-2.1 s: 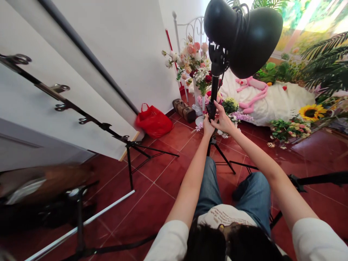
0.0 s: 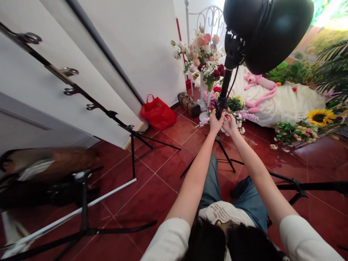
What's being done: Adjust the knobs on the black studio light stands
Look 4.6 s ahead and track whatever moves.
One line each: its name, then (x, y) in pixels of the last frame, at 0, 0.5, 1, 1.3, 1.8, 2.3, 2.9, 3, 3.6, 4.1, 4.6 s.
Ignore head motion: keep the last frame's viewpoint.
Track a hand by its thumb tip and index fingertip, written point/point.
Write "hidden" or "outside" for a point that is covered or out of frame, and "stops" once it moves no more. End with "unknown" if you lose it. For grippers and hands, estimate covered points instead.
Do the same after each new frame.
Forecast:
black light stand with dome lamp: (223, 94) (223, 95) (222, 96) (222, 98) (234, 126) stops
black light stand with boxy LED light: (326, 186) (326, 186) (326, 186) (326, 186) (326, 186) outside outside outside outside outside outside

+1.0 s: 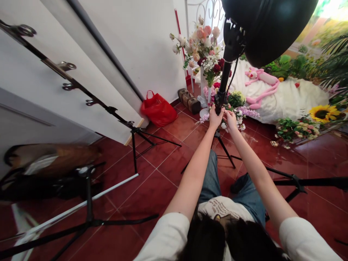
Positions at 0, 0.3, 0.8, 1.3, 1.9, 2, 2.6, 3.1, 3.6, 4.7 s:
black light stand with dome lamp: (222, 91) (222, 92) (232, 120) stops
black light stand with boxy LED light: (326, 182) (326, 182) (326, 182) outside outside outside outside outside outside outside
right hand: (224, 109)/(227, 112) (232, 133)/(232, 132) (287, 186)/(285, 182) (317, 213)/(311, 208) outside/(345, 200) outside outside outside outside outside

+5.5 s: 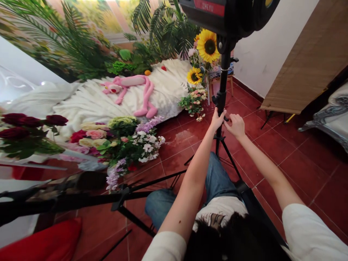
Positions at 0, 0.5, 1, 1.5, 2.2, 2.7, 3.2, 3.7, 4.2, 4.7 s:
black light stand with dome lamp: (68, 202) (68, 202) (68, 202) (68, 202) (68, 202) (68, 202) (68, 202) outside outside outside
black light stand with boxy LED light: (221, 98) (222, 98) (221, 98) (222, 98) (223, 98) (171, 166) stops
left hand: (226, 109)/(224, 106) (226, 109)/(224, 107) (226, 111)/(224, 107) (226, 110)/(224, 107) (222, 113)/(220, 110) (168, 163)/(169, 165) (84, 198)/(89, 205) (45, 205)/(45, 203) (44, 207)/(47, 201) (49, 206)/(50, 201)
right hand: (224, 120)/(227, 120) (223, 114)/(224, 126) (226, 115)/(227, 123) (223, 119)/(228, 121) (222, 115)/(225, 127) (211, 122)/(210, 130) (137, 162)/(142, 167) (41, 191)/(69, 185) unknown

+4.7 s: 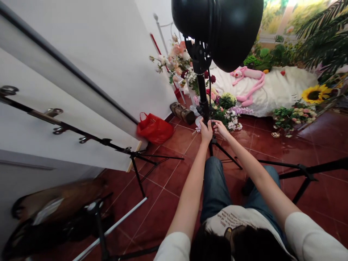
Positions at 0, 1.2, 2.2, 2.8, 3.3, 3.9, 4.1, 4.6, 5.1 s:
black light stand with dome lamp: (203, 102) (201, 98) (200, 90) (202, 93) (203, 95) (203, 95) (203, 97) (203, 101) (228, 126)
left hand: (209, 120)/(205, 118) (208, 122)/(205, 117) (208, 121)/(206, 117) (208, 121)/(206, 116) (208, 121)/(206, 117) (208, 121)/(206, 117) (209, 121)/(205, 117) (212, 135)/(206, 131) (277, 156)/(279, 157)
right hand: (214, 123)/(214, 122) (201, 114)/(202, 114) (198, 97)/(198, 94) (211, 111)/(210, 113) (209, 114)/(210, 114) (213, 112)/(214, 112) (209, 111)/(214, 113) (235, 149)/(235, 150) (298, 183)/(294, 181)

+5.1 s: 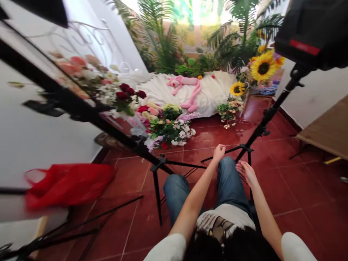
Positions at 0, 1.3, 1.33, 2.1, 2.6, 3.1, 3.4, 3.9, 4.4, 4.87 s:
black light stand with boxy LED light: (266, 118) (272, 111) (272, 111) (273, 111) (275, 107) (281, 102) (278, 105) (280, 105) (282, 106) (283, 105)
left hand: (224, 148)/(225, 147) (267, 124)/(266, 120) (267, 124)/(266, 120) (269, 124)/(265, 119) (267, 126)/(263, 119) (268, 122)/(266, 122) stops
right hand: (240, 162)/(239, 162) (270, 130)/(270, 134) (270, 131)/(271, 134) (273, 131)/(272, 128) (265, 115)/(266, 115) (279, 94)/(278, 92) (278, 111)/(279, 106) (267, 137)/(267, 133) (269, 130)/(268, 137) (268, 135)/(269, 134)

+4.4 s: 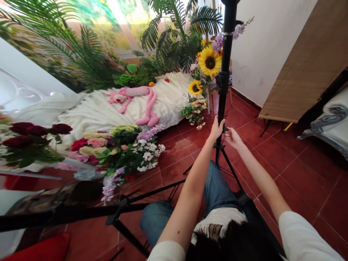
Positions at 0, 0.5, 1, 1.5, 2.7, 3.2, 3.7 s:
black light stand with dome lamp: (63, 216) (63, 216) (63, 216) (63, 216) (63, 216) outside outside
black light stand with boxy LED light: (222, 102) (222, 101) (223, 101) (223, 104) (160, 185) stops
left hand: (224, 118)/(223, 118) (224, 118)/(222, 118) (216, 114)/(223, 122) unknown
right hand: (226, 125)/(227, 133) (226, 131)/(228, 129) (223, 129)/(227, 130) (223, 127)/(224, 130) (79, 201)/(105, 196) (27, 209)/(36, 196) (47, 202)/(65, 202)

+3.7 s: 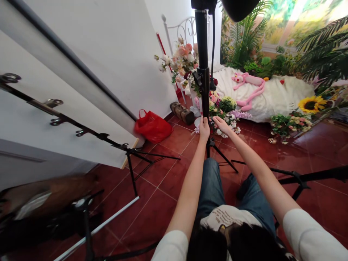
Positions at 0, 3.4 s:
left hand: (204, 118)/(209, 120) (196, 116)/(210, 120)

